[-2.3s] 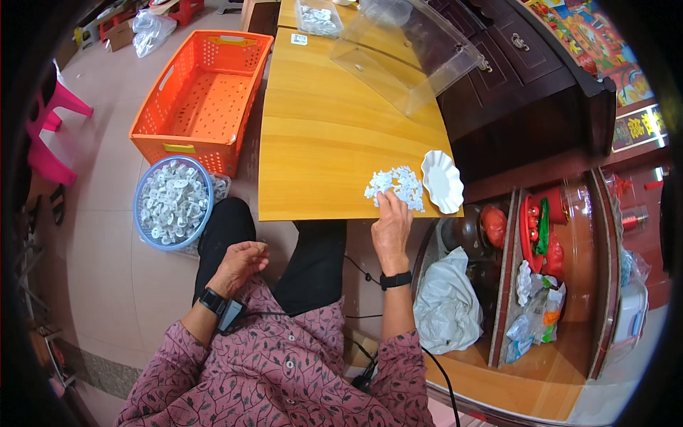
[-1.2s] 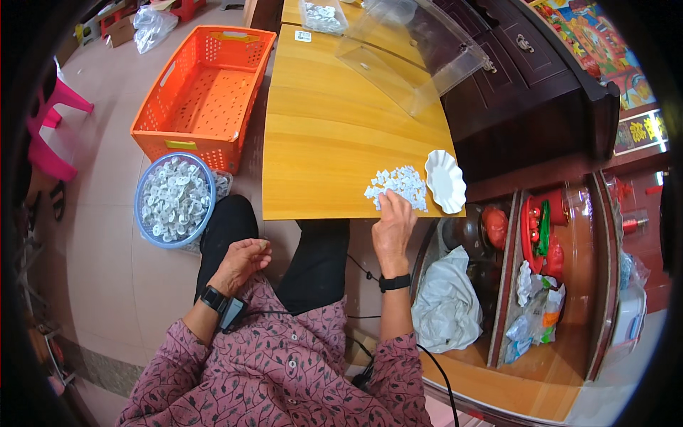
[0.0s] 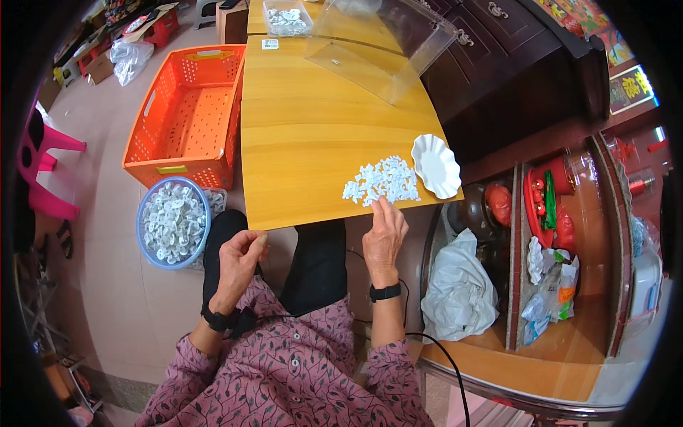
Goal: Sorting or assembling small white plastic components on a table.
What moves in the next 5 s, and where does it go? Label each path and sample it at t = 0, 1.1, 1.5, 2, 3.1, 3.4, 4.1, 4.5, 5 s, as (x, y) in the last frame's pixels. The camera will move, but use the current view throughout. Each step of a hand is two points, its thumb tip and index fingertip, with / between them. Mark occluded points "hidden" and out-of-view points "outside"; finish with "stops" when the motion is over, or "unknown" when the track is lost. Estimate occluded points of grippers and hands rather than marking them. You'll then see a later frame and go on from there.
left hand: (263, 238)/(267, 238) (262, 217)/(260, 210) stops
right hand: (379, 223)/(378, 201) (394, 214)/(395, 191) (377, 209)/(370, 187) (364, 221)/(357, 199) (363, 229)/(357, 206) (351, 228)/(342, 203) (359, 219)/(353, 193) (373, 216)/(370, 187) (377, 232)/(373, 207)

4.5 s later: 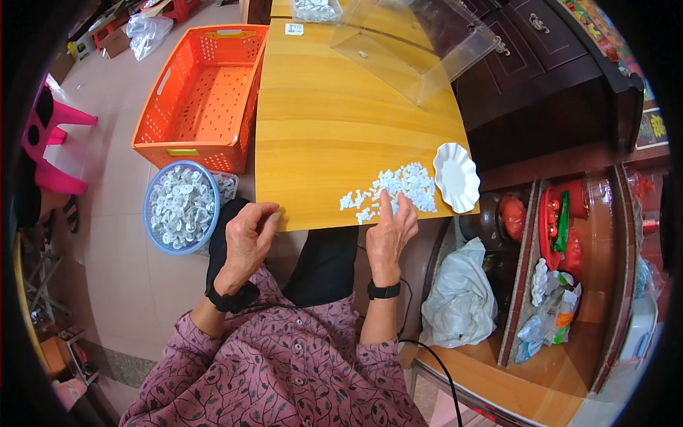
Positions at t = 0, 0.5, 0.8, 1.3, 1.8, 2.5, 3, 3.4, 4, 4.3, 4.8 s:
small clear plastic tub: (316, 9) (316, 9) (316, 9) (316, 9) (316, 9) (316, 9) outside (295, 12) (347, 74) (367, 77) (387, 71)
bunch of round white plastic parts: (315, 10) (315, 10) (315, 10) (315, 10) (315, 10) (315, 10) (312, 1) (289, 23) (333, 98) (351, 96) (373, 116)
left hand: (275, 216)/(274, 209) (274, 214)/(272, 207) (275, 215)/(273, 207) (279, 218)/(277, 208) (254, 64)/(264, 69) (307, 5)/(303, 14) (300, 21)/(286, 15) (247, 42)/(252, 40) (305, 91)/(300, 75) (332, 87)/(328, 60) (352, 100)/(356, 66)
right hand: (386, 222)/(387, 193) (388, 238)/(388, 213) (386, 235)/(385, 210) (337, 261)/(339, 260) (329, 261)/(335, 261) (339, 253)/(331, 257) (332, 253)/(325, 255) (328, 240)/(320, 247) (330, 243)/(324, 240) stops

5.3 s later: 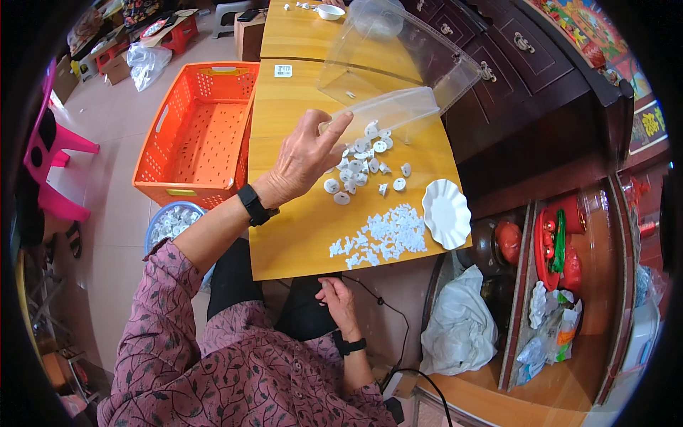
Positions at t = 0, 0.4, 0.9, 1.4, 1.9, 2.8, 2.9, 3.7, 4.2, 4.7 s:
small clear plastic tub: (382, 114) (289, 64) (286, 58) (291, 46) stops
round white plastic part: (383, 189) (383, 189) (383, 189) (383, 189) (383, 189) (383, 189) (383, 189) (318, 271) (309, 283) (312, 283)
left hand: (339, 149)/(350, 116) (255, 91)/(248, 87) (266, 60)/(262, 70) (268, 51)/(268, 53) (234, 137)/(245, 135) (291, 286)/(290, 278) (290, 288)/(288, 279) (309, 285)/(309, 269) (307, 289)/(308, 277) (302, 283)/(313, 271)
right hand: (325, 282)/(319, 281) (328, 283)/(322, 282) (332, 284)/(333, 278) (336, 290)/(338, 278) (350, 324)/(344, 311) (392, 203)/(397, 186) (389, 196)/(394, 178) (320, 278)/(329, 262) (319, 294)/(322, 280) (354, 277)/(357, 263)

